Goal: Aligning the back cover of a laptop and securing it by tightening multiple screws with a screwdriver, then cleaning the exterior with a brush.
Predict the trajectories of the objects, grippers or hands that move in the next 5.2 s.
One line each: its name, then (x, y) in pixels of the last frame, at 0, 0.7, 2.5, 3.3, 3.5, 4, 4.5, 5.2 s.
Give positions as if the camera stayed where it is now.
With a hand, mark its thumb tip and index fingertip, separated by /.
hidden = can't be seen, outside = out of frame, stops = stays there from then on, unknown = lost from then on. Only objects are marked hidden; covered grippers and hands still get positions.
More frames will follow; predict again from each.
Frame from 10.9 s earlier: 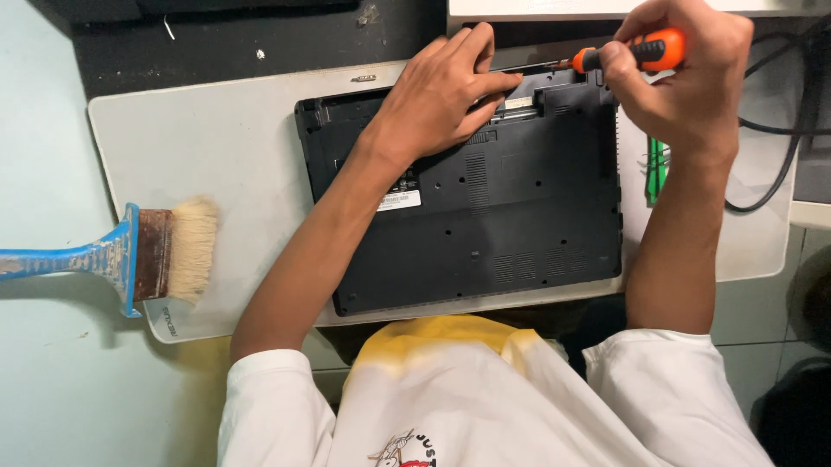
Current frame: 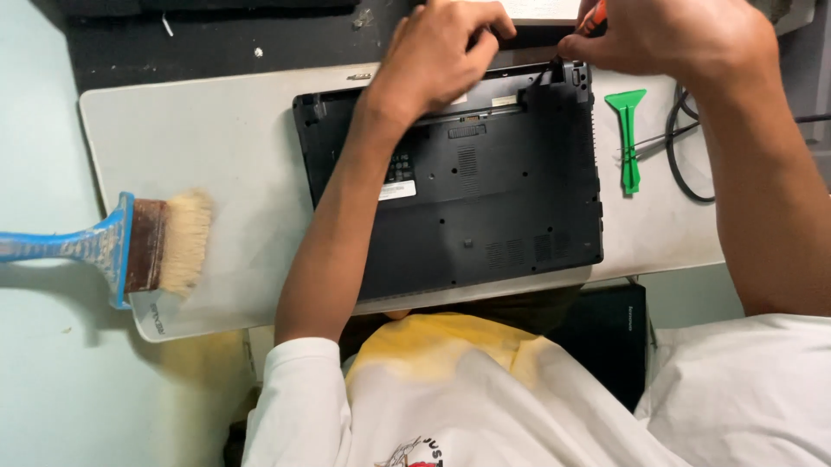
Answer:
orange and black screwdriver: (591, 21) (513, 71) (508, 80) (481, 211) (393, 290) (352, 302) (315, 319) (324, 302)
left hand: (485, 36)/(503, 34) (410, 68)/(400, 74) (438, 79)/(434, 84) (337, 277)/(344, 251) (343, 331)/(352, 263) (354, 313)/(353, 255) (338, 328)/(315, 291) (336, 323)/(345, 297)
right hand: (573, 46)/(612, 31) (491, 77)/(511, 63) (488, 90)/(508, 71) (473, 215)/(474, 201) (387, 292)/(384, 283) (342, 307)/(338, 294) (297, 323)/(307, 290) (303, 314)/(322, 277)

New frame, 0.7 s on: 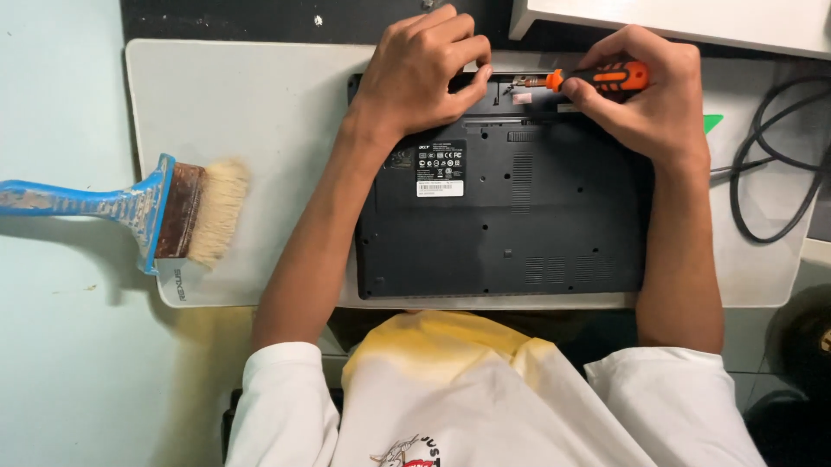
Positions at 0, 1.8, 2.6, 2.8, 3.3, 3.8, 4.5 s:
orange and black screwdriver: (591, 79) (588, 89) (533, 224) (433, 294) (389, 300) (351, 314) (361, 296)
left hand: (483, 61)/(470, 67) (516, 78)/(509, 83) (378, 273)/(389, 247) (373, 326)/(392, 259) (383, 308)/(392, 249) (371, 324)/(353, 284) (368, 319)/(380, 292)
right hand: (565, 82)/(590, 70) (562, 96)/(591, 80) (524, 227)/(527, 212) (426, 295)/(426, 286) (377, 304)/(376, 290) (333, 315)/(348, 283) (338, 306)/(363, 271)

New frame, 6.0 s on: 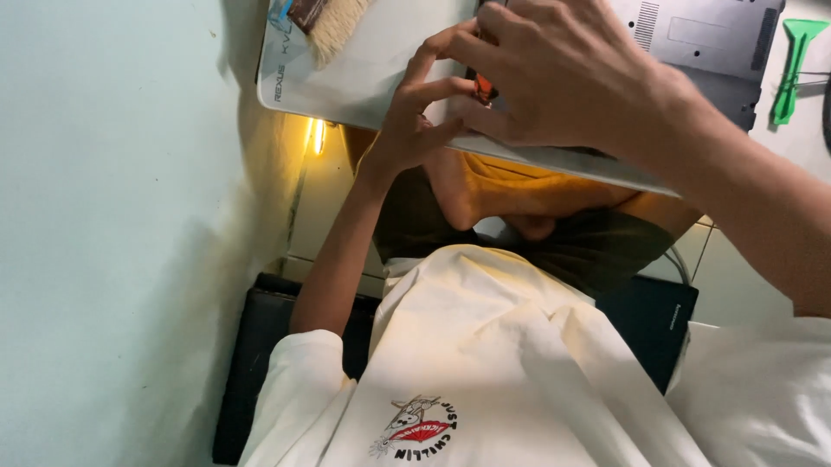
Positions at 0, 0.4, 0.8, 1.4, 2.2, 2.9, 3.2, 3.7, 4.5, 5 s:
orange and black screwdriver: (483, 88) (483, 81) (486, 84) hidden hidden hidden hidden (478, 108) outside outside
left hand: (482, 112)/(490, 99) (482, 110)/(467, 124) (470, 104)/(487, 94) (483, 112)/(487, 91) (487, 117)/(476, 106) (484, 125)/(490, 90) (483, 116)/(482, 105) (461, 91)/(481, 69) (473, 88)/(491, 71) outside
right hand: (456, 103)/(468, 46) (453, 103)/(510, 77) (452, 96)/(489, 60) (447, 75)/(511, 66) (433, 84)/(523, 99) (467, 91)/(491, 77) (467, 109)/(469, 68) (483, 87)/(501, 89) outside outside

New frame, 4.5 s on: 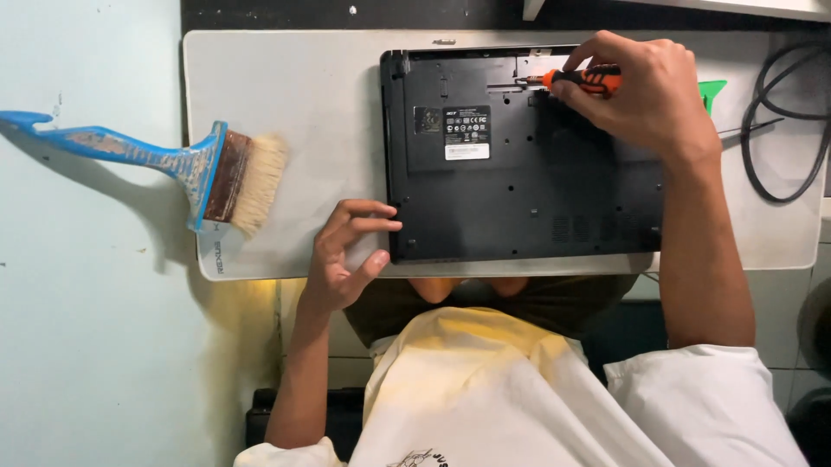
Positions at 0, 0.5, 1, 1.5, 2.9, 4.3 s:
orange and black screwdriver: (574, 82) (575, 78) (604, 74) (596, 80) (747, 241) (714, 234)
left hand: (383, 250)/(397, 229) (488, 121)/(494, 119) (516, 78)/(530, 58) (521, 76)/(521, 68) (628, 249)/(673, 222) (691, 260)/(703, 239)
right hand: (555, 86)/(578, 67) (554, 83)/(577, 67) (575, 79)/(597, 67) (571, 85)/(588, 70) (723, 233)/(740, 228) (676, 227)/(751, 259)

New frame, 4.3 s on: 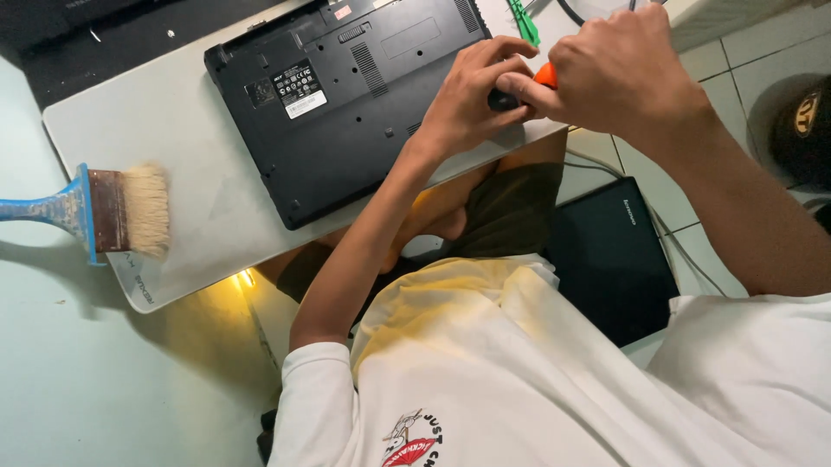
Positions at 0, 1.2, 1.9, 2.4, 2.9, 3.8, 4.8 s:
left hand: (539, 109)/(536, 85) (532, 101)/(533, 80) (535, 104)/(525, 85) (530, 103)/(528, 87) (527, 97)/(534, 96) (531, 100)/(529, 92) (488, 84)/(511, 58)
right hand: (509, 86)/(587, 84) (503, 82)/(543, 60) (499, 68)/(535, 34) (512, 85)/(538, 56) (513, 86)/(542, 46) (519, 77)/(542, 46) (522, 92)/(550, 84)

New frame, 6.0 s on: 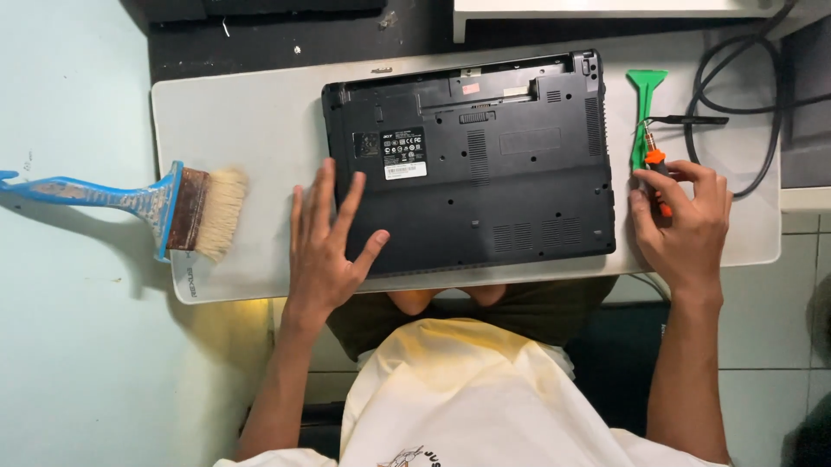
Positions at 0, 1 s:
orange and black screwdriver: (660, 179) (611, 201)
blue-handled paintbrush: (143, 204) (432, 127)
left hand: (378, 230)/(350, 176) (407, 186)/(393, 133)
right hand: (635, 198)/(645, 171) (422, 183)/(415, 129)

